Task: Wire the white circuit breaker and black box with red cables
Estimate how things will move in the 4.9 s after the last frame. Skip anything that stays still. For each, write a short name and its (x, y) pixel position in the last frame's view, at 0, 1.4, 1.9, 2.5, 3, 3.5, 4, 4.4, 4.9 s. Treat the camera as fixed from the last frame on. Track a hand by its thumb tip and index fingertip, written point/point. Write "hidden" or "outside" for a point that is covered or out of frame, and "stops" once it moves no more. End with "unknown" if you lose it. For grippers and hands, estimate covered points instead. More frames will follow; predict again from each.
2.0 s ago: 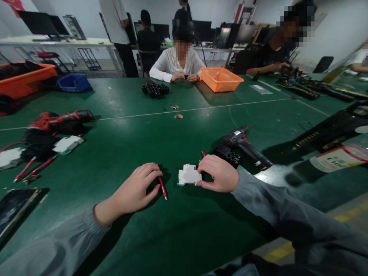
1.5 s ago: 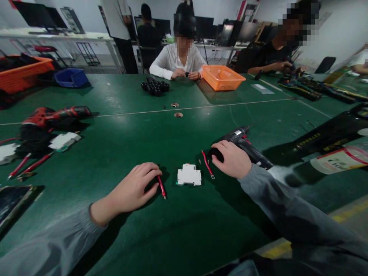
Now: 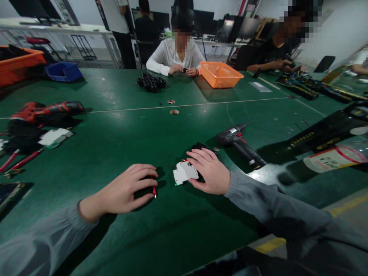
white circuit breaker: (186, 172) (187, 179) (188, 182) (186, 181) (186, 181) (186, 182) (185, 181) (185, 184) (187, 178)
short red cable: (154, 189) (157, 181) (161, 184) (158, 184) (158, 184) (158, 184) (160, 184) (161, 187) (164, 179)
left hand: (150, 193)/(158, 187) (155, 185)/(159, 181) (157, 187)/(166, 179) (154, 188)/(166, 179) (152, 188)/(166, 179) (151, 187)/(165, 180) (154, 189)/(165, 179) (153, 189)/(165, 181) (154, 186)/(163, 176)
right hand: (190, 180)/(186, 162) (189, 185)/(188, 174) (191, 186)/(187, 179) (189, 186)/(186, 178) (188, 186)/(185, 179) (188, 188)/(185, 182) (187, 187)/(185, 180) (187, 190)/(184, 183) (190, 184)/(188, 175)

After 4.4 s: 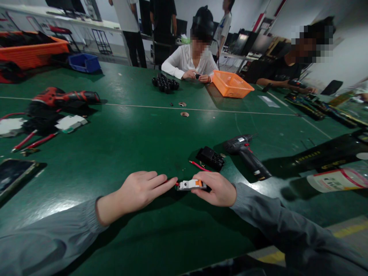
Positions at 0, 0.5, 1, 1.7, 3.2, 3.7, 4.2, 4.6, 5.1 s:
short red cable: (171, 184) (174, 177) (174, 180) (175, 181) stops
right hand: (194, 190)/(192, 183) (197, 185)/(196, 176) (196, 186)/(195, 176) (195, 188)/(193, 179) (195, 188)/(193, 184) stops

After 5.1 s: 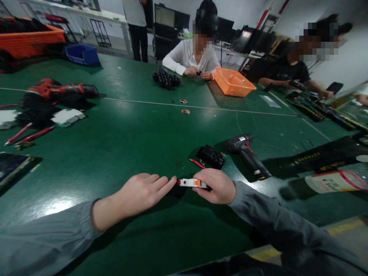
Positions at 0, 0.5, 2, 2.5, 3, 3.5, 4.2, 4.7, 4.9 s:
white circuit breaker: (193, 183) (194, 182) (197, 175) (197, 174) (198, 173) (197, 176) (199, 172) stops
short red cable: (174, 182) (174, 183) (171, 180) (169, 176) (171, 174) stops
left hand: (162, 185)/(174, 179) (168, 188)/(172, 183) (162, 185)/(159, 182) (150, 163)/(154, 160) (158, 179)/(162, 166) (160, 176)/(162, 174) (159, 175)/(156, 177) (159, 171)/(151, 182) (160, 169)/(150, 181)
right hand: (195, 188)/(193, 183) (197, 187)/(194, 180) (200, 180)/(198, 173) (199, 181)/(197, 173) (200, 180)/(198, 172) (200, 181)/(198, 174) (202, 177)/(200, 168) (201, 179)/(200, 172) (202, 180)/(200, 173)

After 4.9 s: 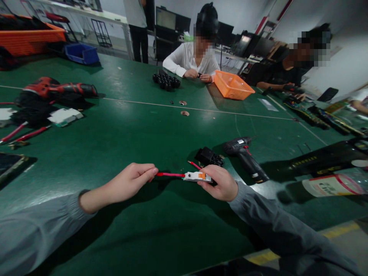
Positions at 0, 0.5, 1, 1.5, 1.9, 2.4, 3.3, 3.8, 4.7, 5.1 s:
white circuit breaker: (198, 176) (198, 179) (199, 179) (199, 182) (200, 180) (201, 184) (200, 176) (199, 180) (201, 178) (202, 178)
short red cable: (170, 175) (171, 177) (170, 181) (171, 186) (170, 177) (170, 181) (170, 179) (170, 178) (171, 181) (172, 176)
left hand: (158, 171)/(147, 183) (157, 179)/(157, 181) (154, 184)/(154, 184) (153, 189)/(154, 189) (159, 173)/(150, 188) (160, 171)/(149, 190) (155, 184)/(154, 184) (157, 181)/(155, 182) (154, 184)/(155, 185) (152, 183)/(153, 175)
right hand: (200, 182)/(198, 175) (200, 184)/(198, 175) (200, 181)/(197, 172) (201, 182)/(196, 175) (203, 184)/(198, 178) (211, 189)/(200, 185) (202, 181)/(200, 171) (201, 185)/(199, 174) (204, 183)/(202, 172) (204, 181)/(202, 171)

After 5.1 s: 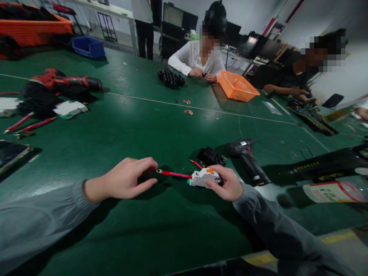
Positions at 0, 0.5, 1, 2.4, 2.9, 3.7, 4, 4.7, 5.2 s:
white circuit breaker: (205, 178) (202, 178) (201, 180) (200, 178) (201, 174) (200, 176) (200, 177) (197, 180) (195, 181)
short red cable: (175, 174) (173, 177) (171, 179) (173, 173) (173, 168) (172, 171) (172, 172) (171, 180) (170, 181)
left hand: (155, 180)/(156, 172) (157, 178)/(158, 175) (156, 180)/(152, 182) (159, 175)/(157, 177) (160, 173)/(161, 163) (159, 177)/(161, 170) (154, 168)/(159, 162) (160, 185)/(161, 182) (161, 183)/(161, 184)
right hand: (207, 181)/(205, 170) (205, 182)/(203, 171) (203, 185)/(200, 175) (202, 183)/(200, 172) (203, 179)/(201, 168) (202, 180)/(201, 169) (202, 181)/(200, 170) (200, 185)/(198, 174) (197, 187)/(195, 177)

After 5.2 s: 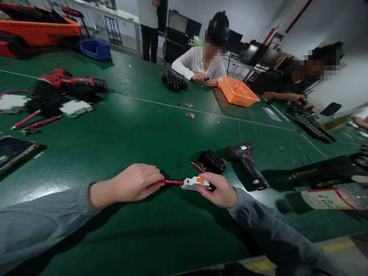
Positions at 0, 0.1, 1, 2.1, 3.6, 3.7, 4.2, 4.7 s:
left hand: (162, 183)/(162, 184) (162, 184)/(162, 184) (157, 179)/(163, 170) (159, 181)/(165, 171) (159, 183)/(165, 173) (159, 183)/(165, 173) (187, 187)/(183, 163) (193, 188)/(190, 180)
right hand: (197, 189)/(195, 179) (196, 189)/(194, 179) (240, 163)/(248, 161) (242, 167)/(249, 162) unknown

